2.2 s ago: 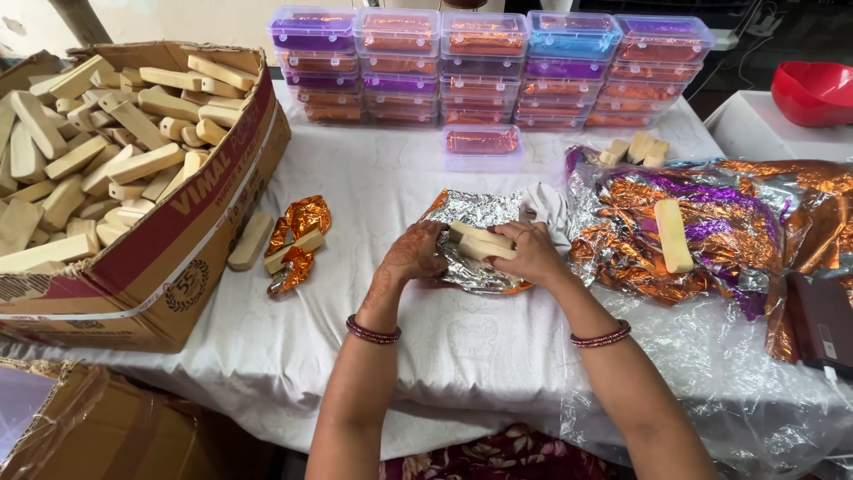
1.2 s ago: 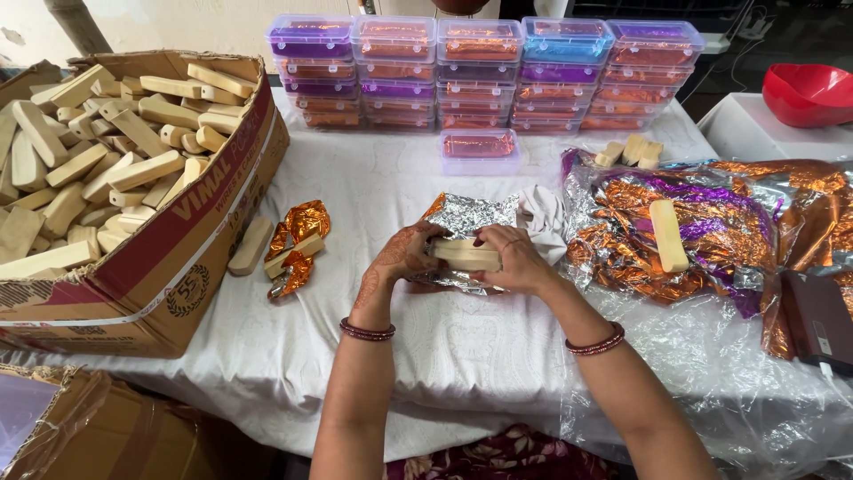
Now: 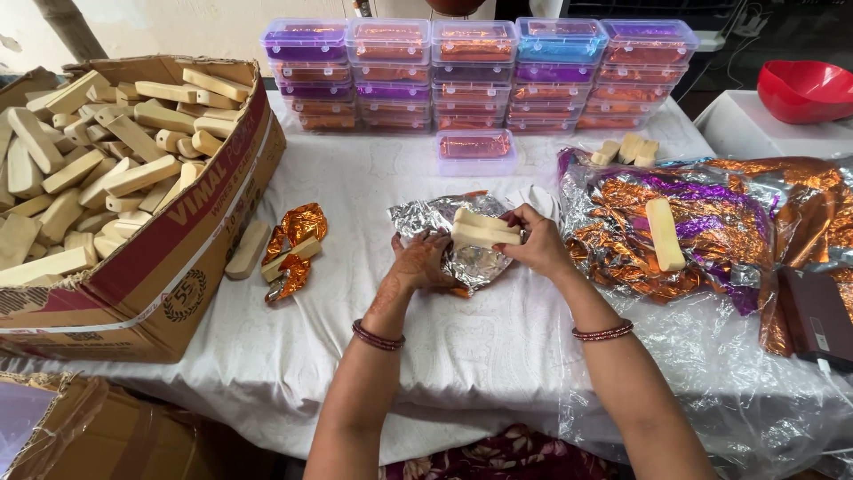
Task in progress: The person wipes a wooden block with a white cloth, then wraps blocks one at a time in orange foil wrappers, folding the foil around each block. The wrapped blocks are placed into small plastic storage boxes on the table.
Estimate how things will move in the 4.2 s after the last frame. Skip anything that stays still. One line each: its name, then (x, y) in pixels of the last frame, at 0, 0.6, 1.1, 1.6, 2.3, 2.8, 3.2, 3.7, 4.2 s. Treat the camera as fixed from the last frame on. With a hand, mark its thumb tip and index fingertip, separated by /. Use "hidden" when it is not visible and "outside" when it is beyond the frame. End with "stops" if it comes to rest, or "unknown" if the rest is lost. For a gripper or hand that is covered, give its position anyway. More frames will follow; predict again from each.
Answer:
bunch of wooden blocks: (485, 231) (467, 259) (466, 246) (467, 243) (461, 241) (463, 243) (472, 241) hidden hidden
left hand: (465, 292)/(445, 234) (455, 286)/(462, 242) (455, 265)/(458, 237) (457, 291)/(445, 251) (414, 261)/(416, 246) (424, 241)/(419, 242) (447, 241)/(438, 241) (449, 237)/(440, 236) (442, 240)/(447, 227)
right hand: (494, 249)/(504, 225) (478, 283)/(477, 229) (496, 264)/(491, 259) (486, 253)/(491, 243) (491, 252)/(497, 251) (488, 255)/(495, 253) (486, 253)/(494, 252) (488, 249)/(491, 247) (494, 251)/(499, 237)

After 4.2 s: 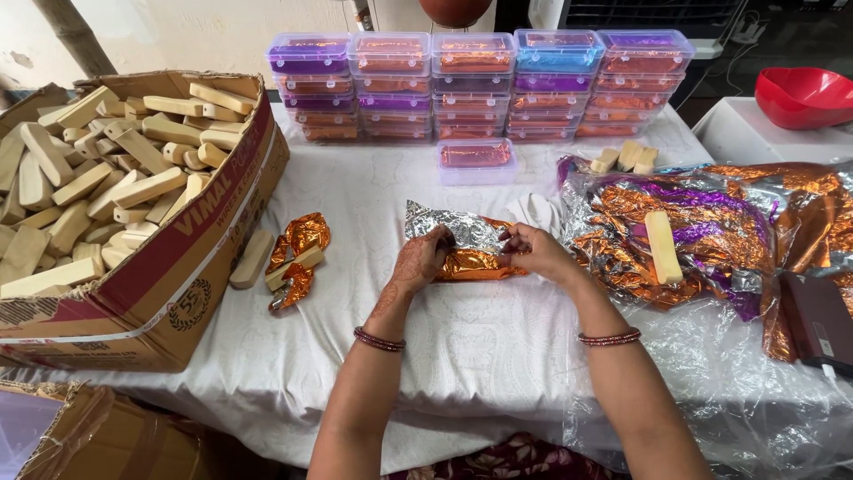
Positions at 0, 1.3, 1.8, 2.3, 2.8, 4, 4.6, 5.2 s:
orange and silver foil wrapper: (465, 249) (452, 250) (451, 254) (448, 253) (446, 252) (457, 250) (461, 255) (469, 253)
left hand: (443, 248)/(448, 235) (441, 245)/(451, 238) (429, 257)/(410, 226) (401, 272)/(408, 248) (404, 267)/(403, 243) (458, 249)/(457, 246) (460, 248)/(460, 248) (456, 242)/(444, 226)
right hand: (495, 259)/(500, 244) (469, 268)/(469, 261) (475, 266)/(470, 261) (477, 267)/(468, 260) (479, 267)/(468, 258) (470, 273)/(473, 258) (483, 271)/(470, 232) (478, 255)/(463, 216)

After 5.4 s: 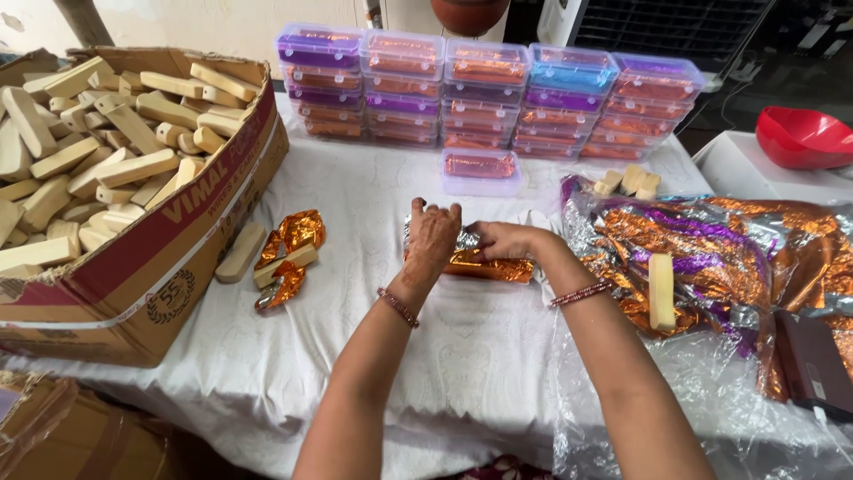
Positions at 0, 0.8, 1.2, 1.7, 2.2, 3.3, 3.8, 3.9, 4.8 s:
left hand: (451, 233)/(450, 219) (461, 250)/(457, 240) (471, 248)/(462, 240) (461, 261)/(461, 233) (469, 277)/(469, 240) (454, 256)/(427, 208) (441, 256)/(434, 213) (437, 244)/(433, 212) (463, 235)/(439, 179)
right hand: (482, 258)/(465, 231) (483, 230)/(485, 221) (486, 234)/(500, 221) (490, 243)/(493, 237) (495, 228)/(496, 230) (478, 260)/(485, 244) (482, 262)/(492, 239) (483, 263)/(489, 249) (492, 264)/(493, 242)

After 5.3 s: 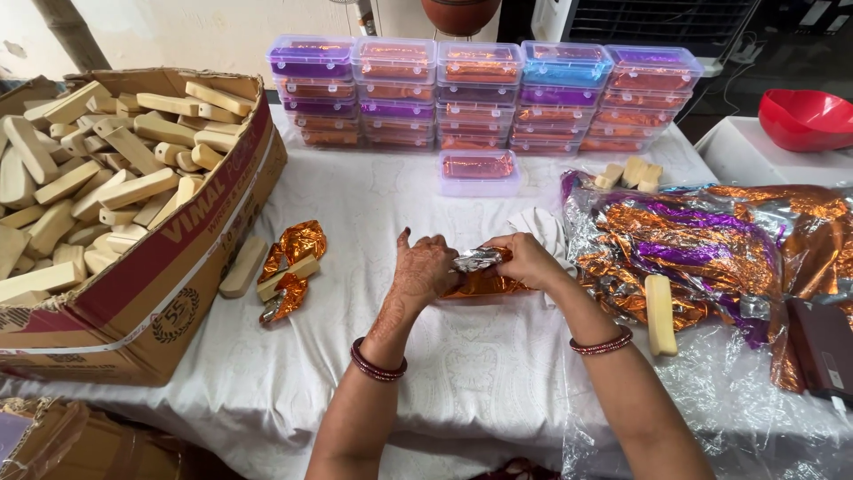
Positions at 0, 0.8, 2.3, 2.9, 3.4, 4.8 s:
orange and silver foil wrapper: (477, 272) (473, 272) (469, 272) (463, 268) (458, 270) (459, 251)
left hand: (455, 282)/(456, 261) (448, 269)/(450, 252) (448, 272)/(450, 252) (442, 266)/(446, 251) (440, 263)/(445, 252) (450, 259)/(451, 253)
right hand: (500, 272)/(482, 251) (486, 272)/(480, 254) (476, 274)/(482, 260) (484, 276)/(480, 262) (483, 280)/(475, 265) (486, 251)/(474, 252)

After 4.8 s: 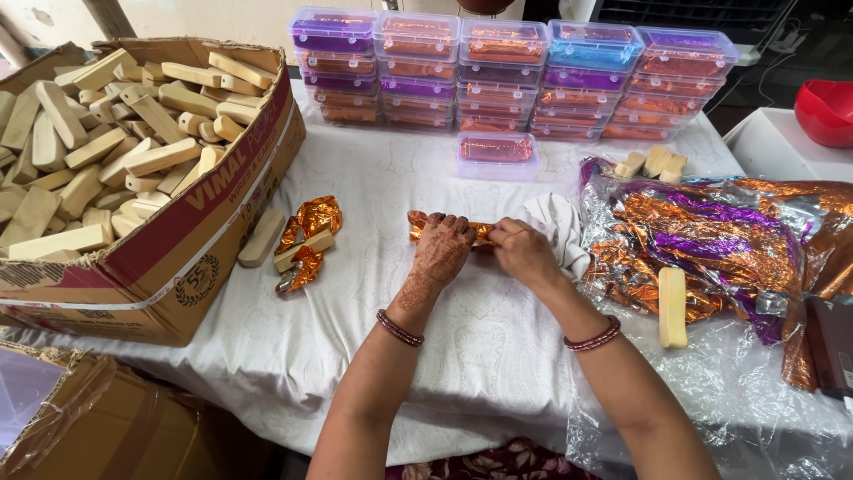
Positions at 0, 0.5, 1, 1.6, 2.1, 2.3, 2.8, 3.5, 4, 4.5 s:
orange and silver foil wrapper: (477, 233) (472, 231) (477, 233) (477, 235) (472, 237) (471, 236) (483, 236) (489, 251) (491, 263) (493, 258)
left hand: (467, 241)/(469, 235) (461, 239)/(461, 231) (468, 244)/(468, 234) (442, 235)/(443, 230) (419, 206)/(402, 216) (419, 217)/(403, 206) (479, 259)/(482, 229) (469, 250)/(468, 238) (467, 256)/(461, 248) (464, 250)/(466, 239)
right hand: (504, 235)/(492, 235) (519, 219)/(520, 208) (497, 249)/(491, 227) (507, 239)/(494, 238) (505, 240)/(494, 240) (505, 241)/(494, 239) (507, 240)/(498, 242) (517, 254)/(505, 245) (502, 263)/(502, 252) (515, 247)/(516, 237)

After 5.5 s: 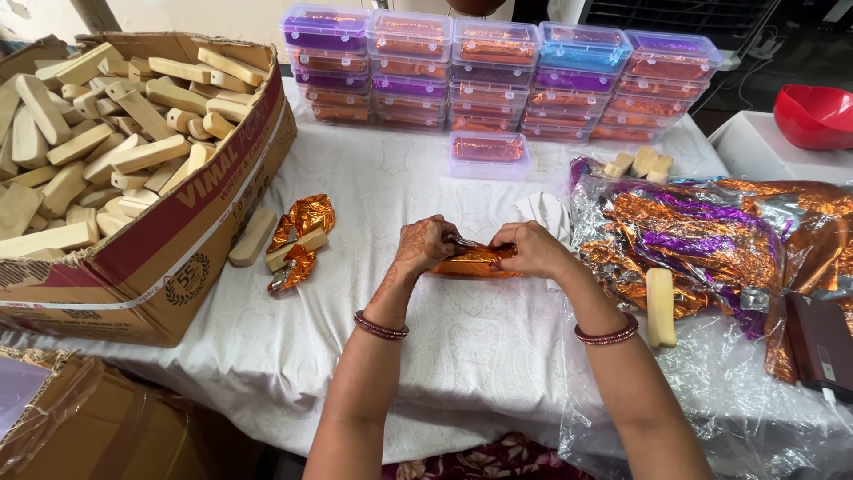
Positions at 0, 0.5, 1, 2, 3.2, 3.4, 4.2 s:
orange and silver foil wrapper: (476, 259) (470, 252) (467, 251) (462, 247) (471, 245) (470, 243) (464, 224)
left hand: (455, 249)/(454, 237) (455, 246)/(455, 238) (454, 240)/(459, 236) (405, 245)/(404, 226) (460, 244)/(474, 233) (459, 245)/(468, 240) (455, 226)/(460, 220)
right hand: (496, 268)/(494, 251) (490, 259)/(483, 231) (493, 250)/(478, 240) (486, 245)/(477, 243) (495, 242)/(489, 247) (502, 244)/(501, 240) (535, 208)/(545, 200)

